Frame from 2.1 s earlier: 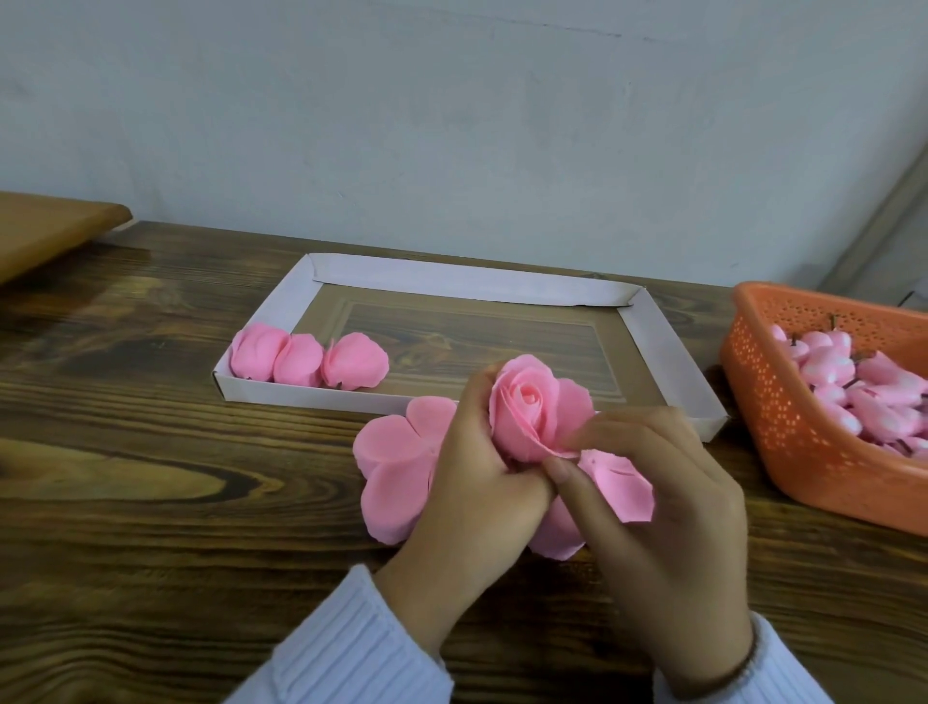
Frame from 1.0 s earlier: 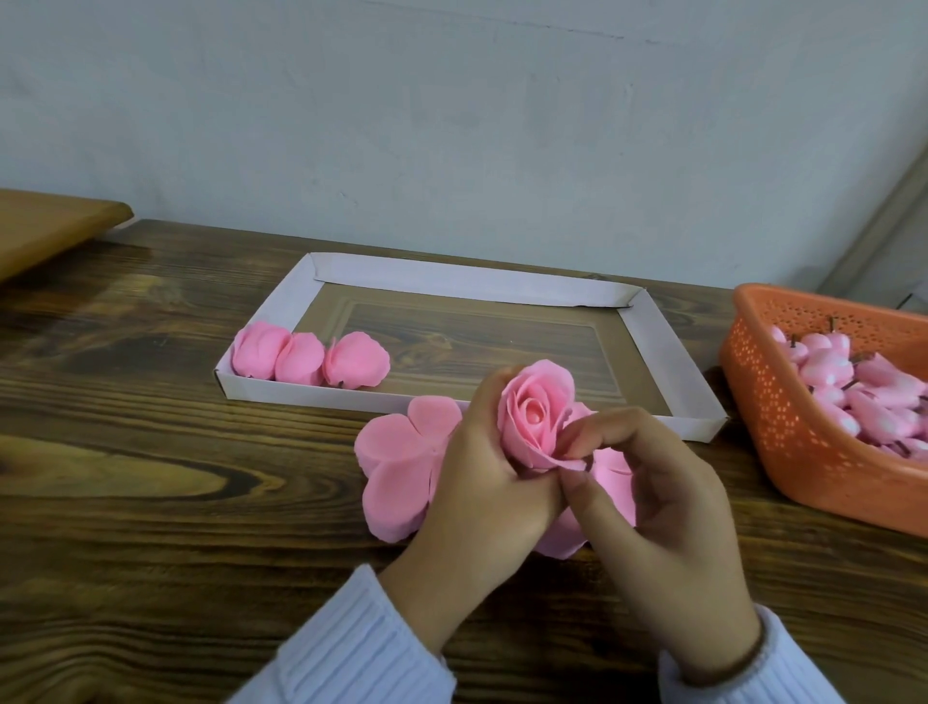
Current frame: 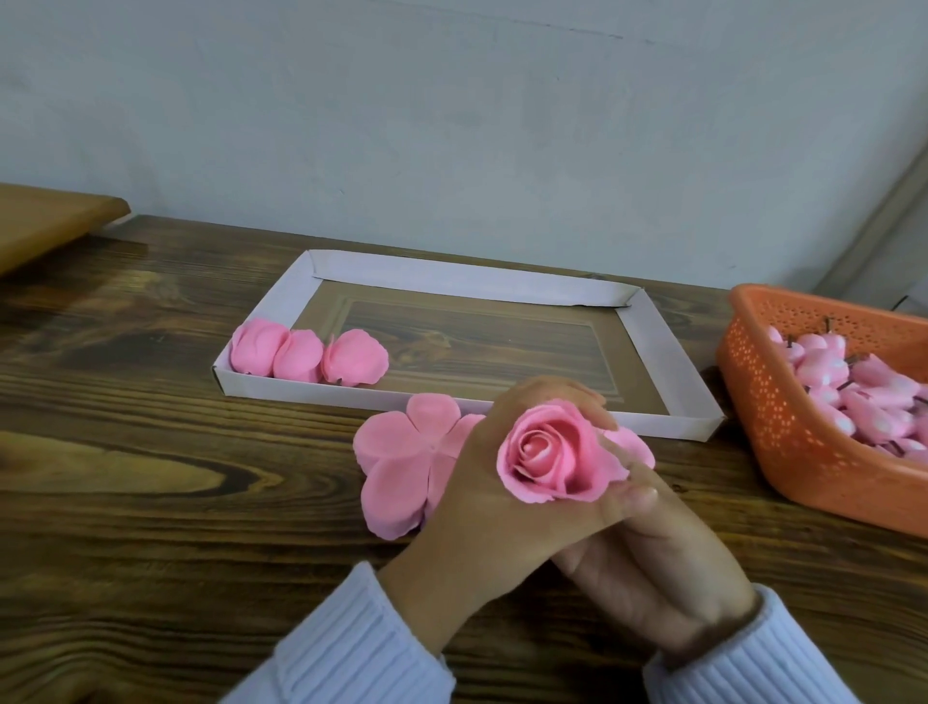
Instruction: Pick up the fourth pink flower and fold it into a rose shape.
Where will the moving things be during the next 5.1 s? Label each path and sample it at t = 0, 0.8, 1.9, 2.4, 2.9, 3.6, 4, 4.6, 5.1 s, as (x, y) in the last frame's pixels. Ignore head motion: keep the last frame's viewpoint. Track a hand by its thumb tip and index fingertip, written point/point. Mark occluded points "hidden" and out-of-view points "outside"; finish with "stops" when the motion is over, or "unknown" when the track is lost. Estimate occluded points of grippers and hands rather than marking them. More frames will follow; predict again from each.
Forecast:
pink foam rose: (554, 453) (530, 423) (543, 422) (542, 422) (539, 418) (560, 462) (531, 455) stops
left hand: (633, 499)/(627, 403) (636, 448)/(572, 410) (607, 473)/(600, 406) (593, 467)/(566, 418) (603, 464)/(566, 404) (603, 505)/(647, 442) (624, 470)/(591, 412) (614, 472)/(605, 448) (625, 458)/(619, 430)
right hand: (566, 461)/(508, 415) (593, 434)/(572, 436) (571, 463)/(555, 440) (583, 469)/(571, 463) (588, 472)/(573, 456) (583, 436)/(527, 414) (554, 445)/(525, 492) (548, 436)/(500, 462) (542, 445)/(488, 409)

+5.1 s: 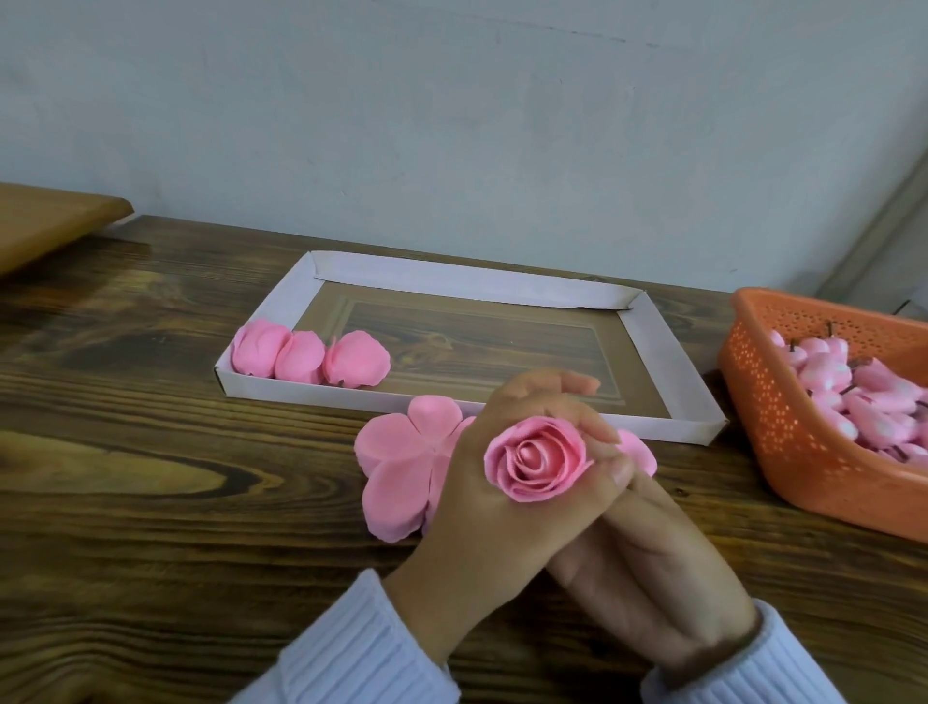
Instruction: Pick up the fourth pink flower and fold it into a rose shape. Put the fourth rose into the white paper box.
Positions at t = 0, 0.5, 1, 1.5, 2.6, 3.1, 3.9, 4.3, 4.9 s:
pink foam rose: (536, 459) (547, 459) (538, 459) (543, 470) (532, 468) (520, 452) (448, 332) hidden hidden
left hand: (628, 463)/(622, 435) (635, 466)/(628, 430) (622, 454)/(645, 436) (626, 462)/(646, 436) (612, 448)/(642, 443) (626, 433)/(652, 409) (401, 364)/(388, 328) (400, 360)/(384, 335) (423, 351)/(404, 329)
right hand: (544, 450)/(490, 413) (547, 439)/(498, 410) (554, 443)/(500, 424) (560, 463)/(499, 447) (550, 465)/(495, 438) (550, 426)/(512, 409) (435, 332)/(436, 330) (402, 347)/(401, 361) (576, 306)/(575, 281)

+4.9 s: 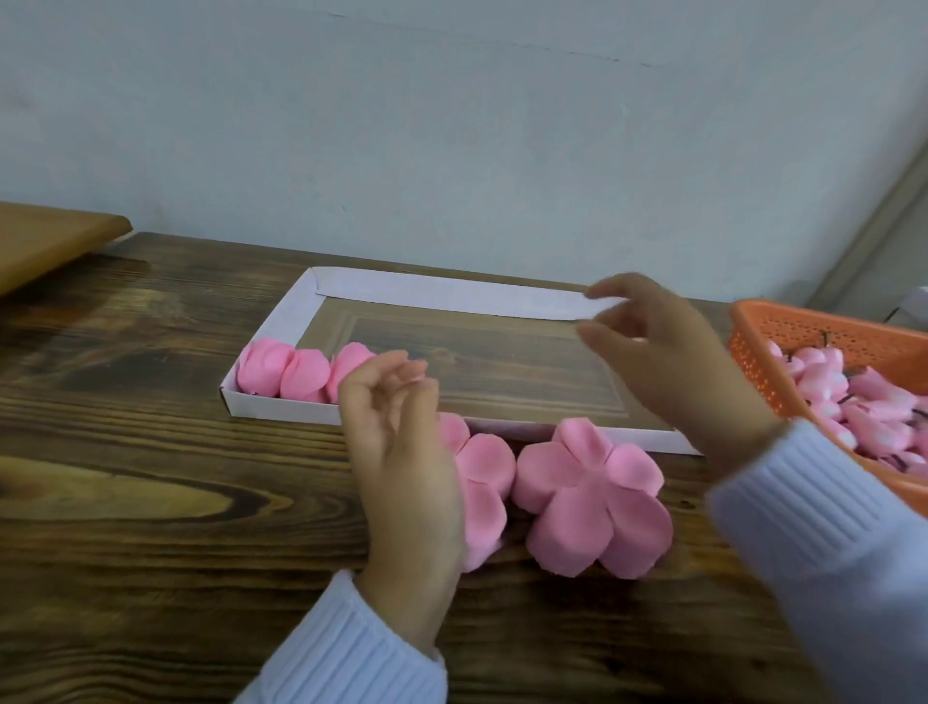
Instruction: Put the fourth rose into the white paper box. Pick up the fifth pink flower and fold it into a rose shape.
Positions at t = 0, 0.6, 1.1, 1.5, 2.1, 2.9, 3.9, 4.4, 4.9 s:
pink foam rose: hidden (398, 383) (398, 383) (403, 394) (439, 393) stops
pink foam rose: (349, 367) (351, 388) (344, 388) hidden hidden (353, 379) stops
pink foam bud with stem: hidden hidden hidden hidden hidden hidden hidden (669, 407) (661, 433)
left hand: (433, 372)/(414, 351) (376, 359)/(383, 350) (344, 362)/(351, 353) (414, 372)/(410, 382) (449, 305)/(460, 313) (508, 456)/(513, 445) (531, 464)/(535, 464) (561, 435)/(547, 450) (594, 461)/(586, 465)
right hand: (580, 323)/(579, 299) (696, 475)/(692, 458) (694, 476)/(688, 465) (693, 476)/(686, 465) (697, 473)/(688, 459) (837, 427)/(858, 438) unknown

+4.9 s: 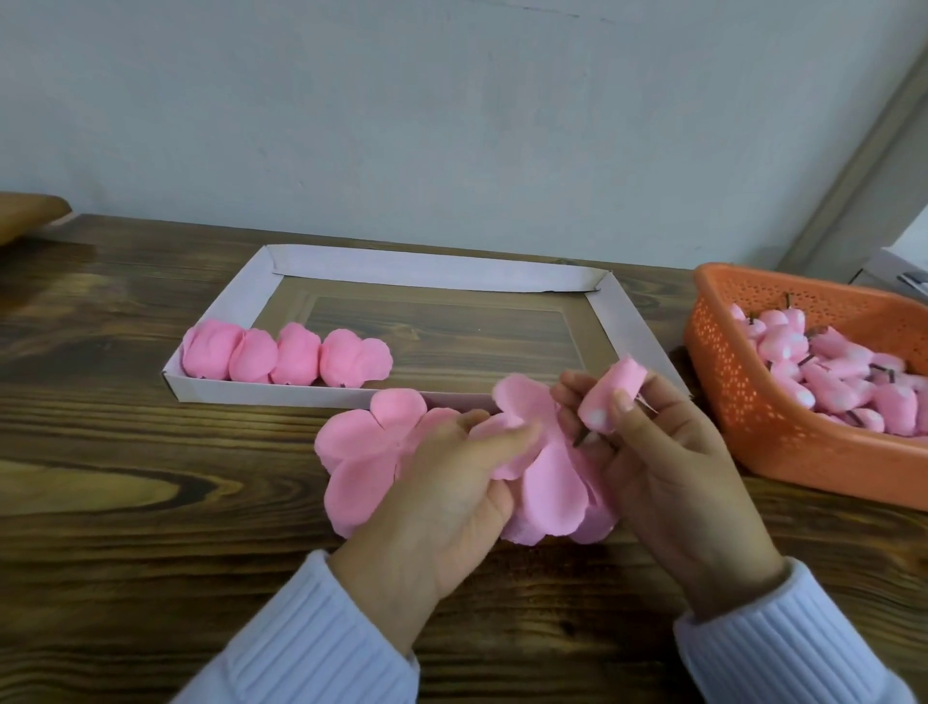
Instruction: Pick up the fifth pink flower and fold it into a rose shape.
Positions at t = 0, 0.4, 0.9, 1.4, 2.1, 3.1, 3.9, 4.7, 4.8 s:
pink foam bud with stem: (612, 396) (639, 399) (618, 407) (605, 418) (593, 422) (532, 459) (550, 478) (566, 473) (559, 464)
pink five-petal foam sheet: (536, 447) (543, 447) (555, 435) (537, 421) (547, 422) (537, 462) (546, 483) (562, 477) (555, 467)
left hand: (547, 428)/(540, 433) (511, 411)/(540, 394) (538, 436)/(587, 392) (496, 390)/(530, 369) (530, 372)/(570, 347) (602, 452)/(591, 404) (590, 483)/(599, 392) (624, 486)/(600, 386) (603, 493)/(557, 356)
right hand: (610, 391)/(584, 372) (646, 395)/(610, 371) (588, 415)/(583, 390) (569, 424)/(583, 391) (559, 431)/(573, 390) (519, 504)/(541, 428) (556, 461)/(546, 445) (599, 433)/(571, 420) (565, 453)/(534, 402)

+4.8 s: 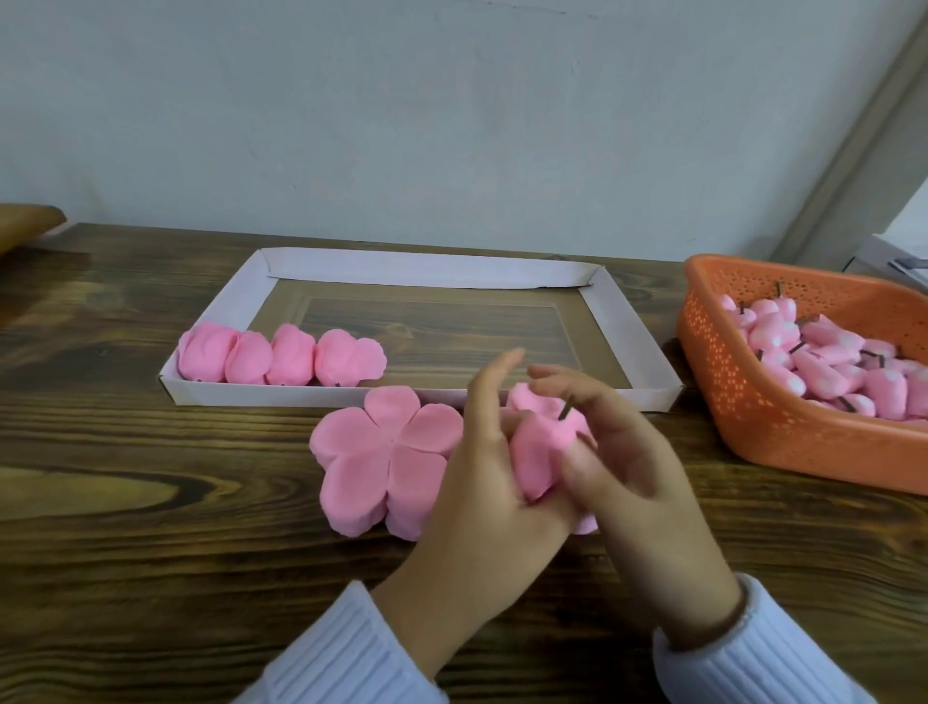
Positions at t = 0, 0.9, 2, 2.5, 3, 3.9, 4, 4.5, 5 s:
pink foam bud with stem: (548, 451) (642, 422) (614, 428) stops
pink five-petal foam sheet: (545, 456) (642, 423) (614, 429) stops
left hand: (593, 480)/(544, 346) (348, 374)/(348, 346) (352, 400)/(353, 413) (329, 409)/(331, 410) (340, 393)/(362, 392) (325, 413)/(341, 404) (327, 418)/(352, 417) (331, 414)/(340, 417) (345, 403)/(335, 419)
right hand: (552, 440)/(522, 392) (572, 417)/(605, 404) (554, 420)/(572, 409) (552, 421)/(571, 411) stops

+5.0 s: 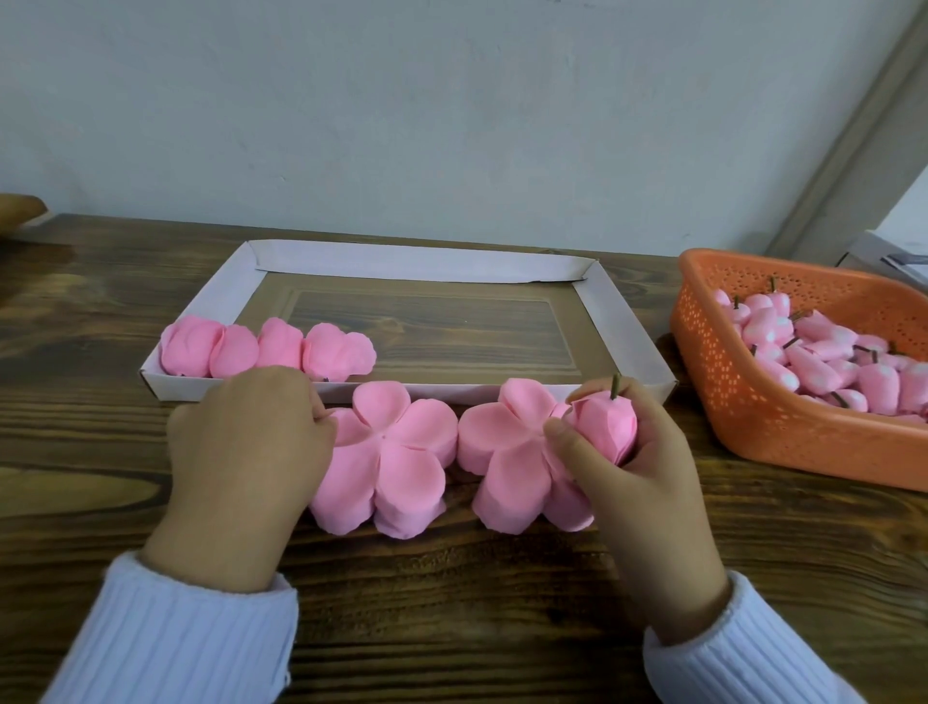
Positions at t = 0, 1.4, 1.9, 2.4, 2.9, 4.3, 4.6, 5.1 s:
pink foam bud with stem: (603, 425) (549, 449) (542, 459) (546, 455) (549, 458) (553, 475) (546, 467) (509, 420)
pink five-petal foam sheet: (603, 427) (550, 452) (545, 462) (549, 458) (569, 478) hidden hidden hidden
pink five-petal foam sheet: (381, 441) (489, 391) (490, 400) (510, 406) (538, 437) (540, 470) (546, 468) (510, 424)
left hand: (332, 399)/(322, 415) (457, 354)/(464, 380) (420, 342)/(439, 372) (479, 367)/(487, 393) (444, 340)/(536, 364) (575, 437)/(541, 410) (620, 513)/(591, 363) (567, 417)/(553, 375)
right hand: (542, 424)/(559, 413) (495, 453)/(507, 413) (486, 464)/(498, 434) (490, 459)/(502, 431) (503, 468)/(500, 449) (481, 492)/(505, 404) (506, 494)/(500, 414) (526, 499)/(541, 358)

